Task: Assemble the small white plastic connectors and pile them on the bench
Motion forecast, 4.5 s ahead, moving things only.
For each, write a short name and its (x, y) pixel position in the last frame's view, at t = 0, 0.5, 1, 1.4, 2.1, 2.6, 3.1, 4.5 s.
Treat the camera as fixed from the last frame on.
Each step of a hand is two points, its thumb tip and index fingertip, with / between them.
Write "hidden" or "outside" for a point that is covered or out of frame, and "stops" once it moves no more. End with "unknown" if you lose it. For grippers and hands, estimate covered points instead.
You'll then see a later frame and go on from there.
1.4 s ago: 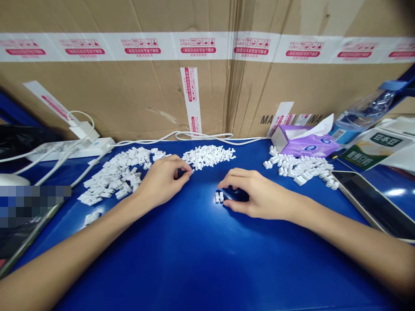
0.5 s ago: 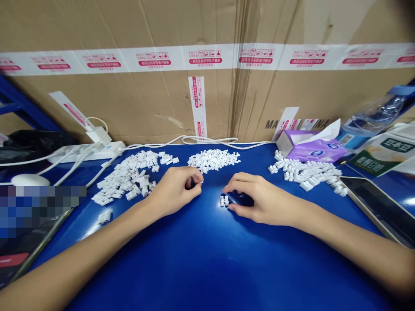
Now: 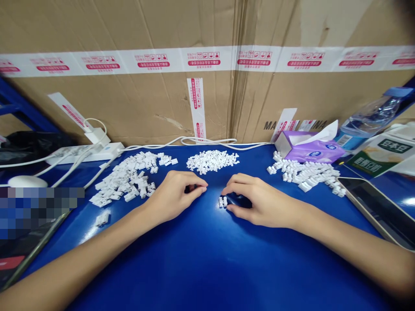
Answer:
tiny white plastic insert: (206, 187) (215, 200) (216, 204) (217, 205) hidden hidden hidden hidden
left hand: (205, 189)/(210, 192) (212, 201)/(218, 207) (217, 199)/(220, 204) (218, 200)/(221, 205) (218, 198)/(221, 204) (214, 200)/(218, 200) (217, 204)/(219, 206) (213, 203)/(216, 183)
right hand: (229, 207)/(221, 198) (230, 207)/(223, 202) (229, 207)/(222, 204) (227, 209)/(220, 205) (226, 209)/(219, 205) (226, 210)/(219, 205) (226, 210)/(219, 205) (226, 202)/(225, 177)

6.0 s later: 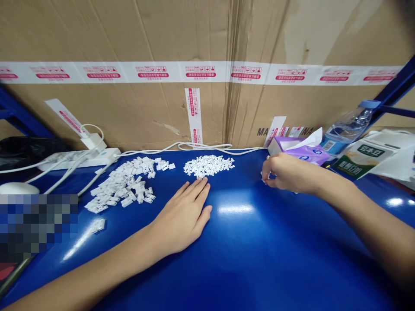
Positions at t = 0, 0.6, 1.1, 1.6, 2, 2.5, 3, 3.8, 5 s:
white plastic connector housing: hidden hidden (135, 186) (139, 180) (139, 180) (165, 177) (211, 199) (214, 202) (215, 204)
left hand: (211, 207)/(212, 186) (200, 197)/(200, 189) (129, 193)/(139, 186) (132, 185)/(143, 185) (133, 189)/(144, 190) (164, 181)/(167, 181) (211, 201)/(217, 200) (213, 204)/(216, 203) (213, 207)/(217, 205)
right hand: (271, 181)/(266, 184) (252, 187)/(247, 189) (247, 192)/(244, 193) (246, 192)/(244, 193) (246, 193)/(244, 193) (246, 193)/(243, 192) (244, 194)/(241, 193) (241, 182)/(236, 182) (236, 191)/(234, 194)

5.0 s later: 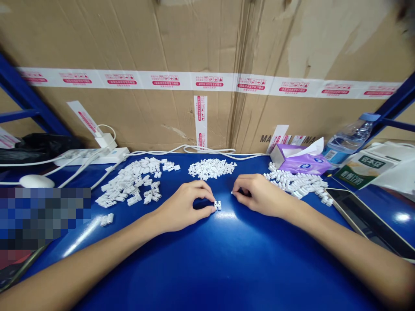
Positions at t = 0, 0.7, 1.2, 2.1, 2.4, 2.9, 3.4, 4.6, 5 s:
tiny white plastic insert: (231, 193) (221, 207) (221, 207) (219, 208) hidden hidden hidden hidden hidden
left hand: (215, 208)/(219, 206) (217, 214)/(221, 213) (216, 214)/(221, 211) (218, 214)/(221, 213) (218, 214)/(220, 214) (218, 214)/(220, 213) (218, 216)/(219, 215) (217, 214)/(220, 211) (196, 183)/(201, 182)
right hand: (238, 194)/(236, 197) (227, 209)/(222, 212) (225, 208)/(218, 212) (229, 210)/(217, 215) (229, 214)/(219, 219) (224, 214)/(223, 211) (224, 216)/(222, 214) (224, 215)/(221, 211) (226, 214)/(221, 210)

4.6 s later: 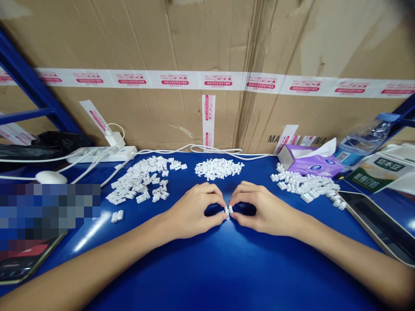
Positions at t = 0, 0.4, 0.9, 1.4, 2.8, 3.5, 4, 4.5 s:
tiny white plastic insert: hidden hidden (208, 181) (204, 178) (225, 208) stops
left hand: (226, 214)/(228, 211) (204, 182)/(209, 181) (204, 183)/(210, 184) (202, 178)/(205, 178) (227, 211)/(234, 211) (224, 210)/(230, 216) (226, 207)/(231, 212) (228, 206)/(231, 213)

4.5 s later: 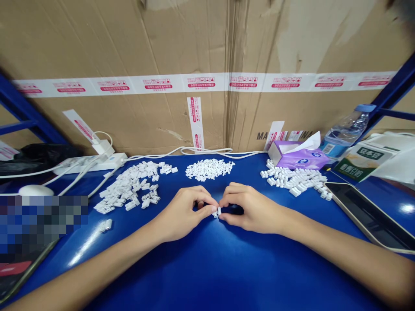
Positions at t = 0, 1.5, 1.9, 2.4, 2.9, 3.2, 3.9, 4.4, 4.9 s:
white plastic connector housing: (217, 213) (217, 212) (217, 212) (217, 213) (219, 200) stops
left hand: (216, 207)/(221, 213) (217, 208)/(218, 212) (215, 207)/(219, 213) (216, 214)/(218, 215) (210, 201)/(214, 197) (211, 206)/(215, 195) unknown
right hand: (222, 218)/(219, 214) (221, 217)/(220, 214) (221, 218)/(219, 215) (222, 218)/(219, 214) (222, 205)/(220, 201) (223, 202)/(220, 198) (222, 207)/(223, 182) (222, 207)/(223, 182) (224, 205)/(219, 203)

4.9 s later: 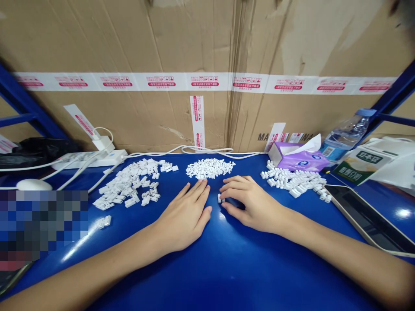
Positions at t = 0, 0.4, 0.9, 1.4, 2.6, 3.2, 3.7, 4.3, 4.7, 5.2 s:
white plastic connector housing: (220, 199) (252, 186) (275, 176) hidden hidden hidden hidden hidden hidden hidden
white plastic connector housing: hidden hidden hidden (153, 184) (206, 207) (209, 203) (212, 201) (215, 204) stops
left hand: (211, 208)/(213, 189) (211, 207)/(213, 188) (205, 203)/(207, 195) (150, 185)/(157, 182) (203, 209)/(205, 210) (208, 208)/(207, 195) (211, 205)/(211, 200) stops
right hand: (224, 204)/(220, 202) (256, 187)/(252, 189) (276, 179)/(273, 180) (253, 183)/(254, 184) (247, 187)/(246, 189) (242, 187)/(239, 188) (240, 184)/(236, 183) (239, 184)/(235, 182) (236, 181)/(229, 173) (235, 193)/(231, 194)

